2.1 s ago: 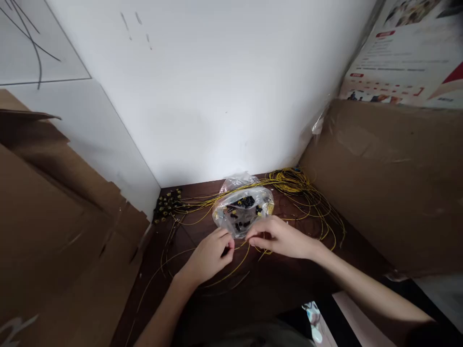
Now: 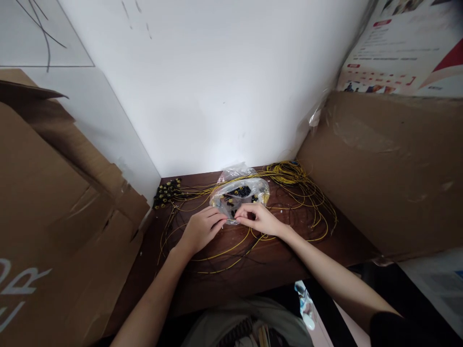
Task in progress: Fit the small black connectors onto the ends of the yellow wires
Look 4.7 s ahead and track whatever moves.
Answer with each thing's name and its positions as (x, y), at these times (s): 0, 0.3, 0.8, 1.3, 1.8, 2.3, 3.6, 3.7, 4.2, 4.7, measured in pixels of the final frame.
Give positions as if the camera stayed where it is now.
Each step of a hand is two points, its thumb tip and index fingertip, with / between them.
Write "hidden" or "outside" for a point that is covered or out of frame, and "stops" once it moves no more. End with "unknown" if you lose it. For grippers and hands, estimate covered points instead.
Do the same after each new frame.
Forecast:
left hand: (225, 221)/(228, 220) (226, 222)/(230, 221) (223, 218)/(223, 208) (218, 214)/(221, 208) (216, 214)/(218, 213) (179, 211)/(188, 208) (178, 204)/(180, 203) (179, 206)/(178, 206) (177, 210)/(183, 202) (179, 207)/(186, 206)
right hand: (237, 220)/(236, 221) (236, 221)/(236, 222) (240, 214)/(239, 215) (245, 202)/(246, 203) (251, 196)/(248, 206) (250, 197)/(249, 208) (242, 206)/(244, 218) stops

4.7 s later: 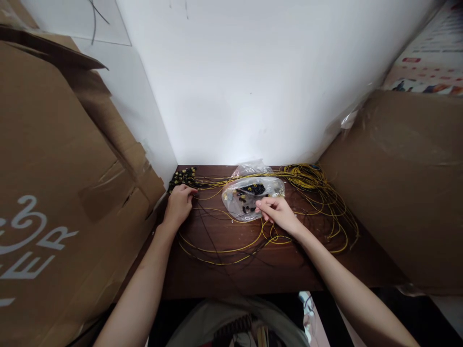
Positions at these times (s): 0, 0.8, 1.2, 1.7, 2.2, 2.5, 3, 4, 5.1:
right hand: (256, 203)/(257, 214) (255, 203)/(257, 215) (256, 204)/(257, 215) (255, 206)/(257, 216) (256, 204)/(257, 215) (256, 205)/(257, 216) (257, 202)/(256, 211) (223, 224)/(220, 222) (237, 203)/(232, 206)

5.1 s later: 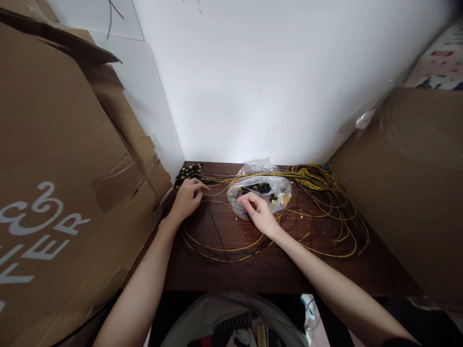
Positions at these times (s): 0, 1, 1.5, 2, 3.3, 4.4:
thin black wire: (221, 243) (233, 244) (236, 242) stops
small black connector: (239, 199) (248, 196) (254, 192) stops
left hand: (200, 191)/(210, 192) (213, 199)/(217, 201) (211, 196)/(216, 198) (217, 198)/(226, 200) (221, 204)/(222, 205) (224, 205)/(225, 207)
right hand: (242, 200)/(237, 203) (251, 198)/(251, 201) (256, 196)/(255, 200) (256, 193)/(255, 198) stops

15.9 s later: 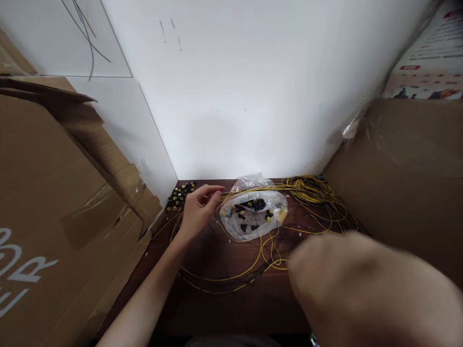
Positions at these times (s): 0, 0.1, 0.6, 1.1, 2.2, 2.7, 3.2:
thin black wire: (223, 251) (253, 228) (266, 207) (287, 198) (269, 261) (246, 209) (237, 205)
left hand: (222, 195)/(225, 192) (233, 201)/(238, 197) (241, 219)/(247, 220) (237, 218)/(242, 218) (242, 220)/(249, 223) (207, 197)/(207, 203) (206, 193)/(210, 194)

